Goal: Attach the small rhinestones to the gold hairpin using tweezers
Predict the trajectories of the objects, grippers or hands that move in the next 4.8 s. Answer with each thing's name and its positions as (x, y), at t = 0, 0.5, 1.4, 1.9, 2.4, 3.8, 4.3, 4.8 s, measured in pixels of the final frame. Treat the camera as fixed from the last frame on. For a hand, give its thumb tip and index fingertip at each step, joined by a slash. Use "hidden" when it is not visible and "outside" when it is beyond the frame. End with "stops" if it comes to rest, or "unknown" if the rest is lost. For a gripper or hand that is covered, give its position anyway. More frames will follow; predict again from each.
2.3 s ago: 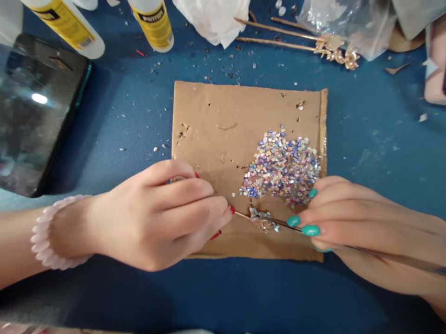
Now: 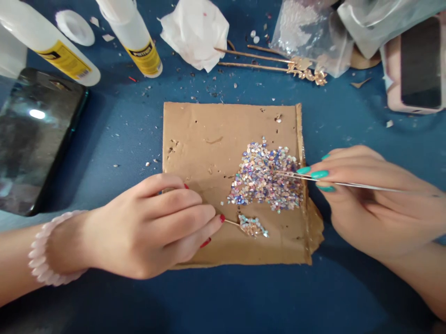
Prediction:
metal tweezers: (345, 184) (348, 187) (348, 187) (350, 187) (359, 211) (336, 237) (334, 234) (340, 237)
right hand: (310, 179)/(315, 174) (308, 180)/(309, 178) (308, 180)/(307, 182) (310, 179)/(312, 182) (310, 199)/(313, 210) (305, 222)/(297, 228) (300, 220)/(294, 231) unknown

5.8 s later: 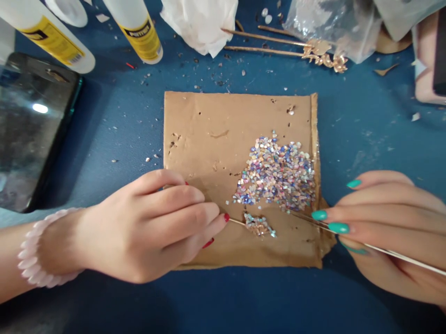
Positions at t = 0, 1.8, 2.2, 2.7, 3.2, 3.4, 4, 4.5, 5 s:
metal tweezers: (373, 248) hidden (311, 244) (314, 241) (307, 228) (318, 226) (322, 230) (325, 238) (322, 227)
gold hairpin with rhinestones: (235, 221) (236, 236) (234, 240) (234, 242) (234, 236) (233, 239) (230, 256) (230, 246) (226, 246)
left hand: (217, 221)/(220, 222) (216, 241)/(220, 235) (214, 247)/(218, 237) (216, 249)/(218, 233) (209, 247)/(221, 225) (207, 253)/(222, 229) (196, 276)/(223, 256) (195, 261)/(218, 250) (192, 249)/(218, 249)

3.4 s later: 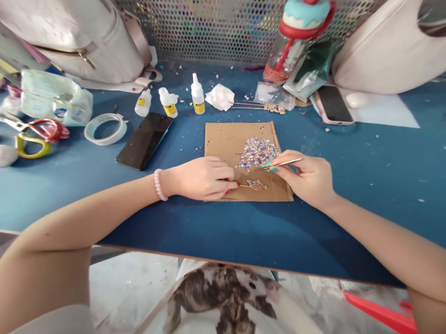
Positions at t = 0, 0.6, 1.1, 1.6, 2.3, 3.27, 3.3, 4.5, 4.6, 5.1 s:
metal tweezers: (279, 165) (281, 167) (283, 171) (284, 170) (278, 170) (279, 169) (279, 169) (273, 177) (273, 178) (276, 168)
left hand: (229, 190)/(236, 187) (225, 197)/(238, 193) (223, 193)/(235, 193) (221, 188)/(234, 194) (224, 189)/(237, 193) (222, 190)/(236, 198) (222, 190)/(236, 198) (222, 192)/(234, 200) (222, 192)/(234, 200) (221, 189)/(233, 196)
right hand: (271, 165)/(268, 167) (276, 168)/(272, 170) (276, 172)/(274, 174) (278, 171)/(275, 172) (276, 171)/(275, 172) (274, 170)/(271, 170) (274, 170)/(271, 170) (270, 178)/(266, 178) (271, 177)/(266, 178) (272, 169)/(267, 171)

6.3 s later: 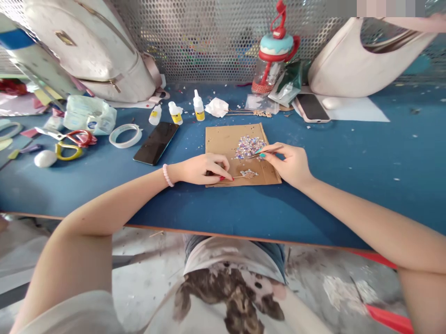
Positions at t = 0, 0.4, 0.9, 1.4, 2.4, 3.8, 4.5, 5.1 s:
metal tweezers: (265, 152) (265, 151) (267, 151) (269, 150) (270, 150) (267, 172) stops
right hand: (263, 154)/(258, 155) (262, 153)/(258, 155) (265, 153)/(260, 154) (267, 152)/(262, 152) (268, 151)/(264, 152) (263, 170)/(260, 175) (263, 171)/(258, 177) (263, 173)/(259, 179)

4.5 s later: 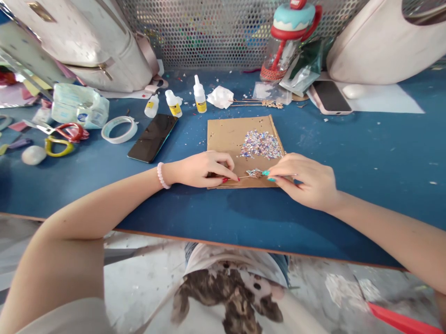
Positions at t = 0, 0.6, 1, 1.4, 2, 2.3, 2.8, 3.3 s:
metal tweezers: (277, 175) (278, 177) (278, 177) (277, 177) (277, 177) (274, 174) (276, 147) (282, 133)
gold hairpin with rhinestones: (240, 177) (241, 178) (241, 178) (241, 178) (240, 177) (240, 177) (238, 174) (230, 169)
left hand: (225, 178)/(237, 183) (224, 177)/(237, 182) (224, 178)/(237, 183) (224, 177)/(237, 183) (224, 177)/(237, 183) (225, 179)/(236, 182) (231, 180)/(235, 173) (239, 174)/(241, 165)
right hand: (272, 172)/(267, 180) (273, 174)/(268, 181) (272, 174)/(266, 181) (272, 173)/(267, 181) (272, 175)/(267, 182) (272, 171)/(266, 177) (267, 153)/(266, 143) (269, 139)/(271, 127)

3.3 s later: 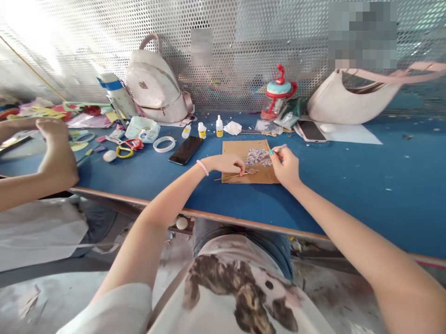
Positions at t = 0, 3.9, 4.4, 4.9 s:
metal tweezers: (275, 151) hidden (263, 162) hidden

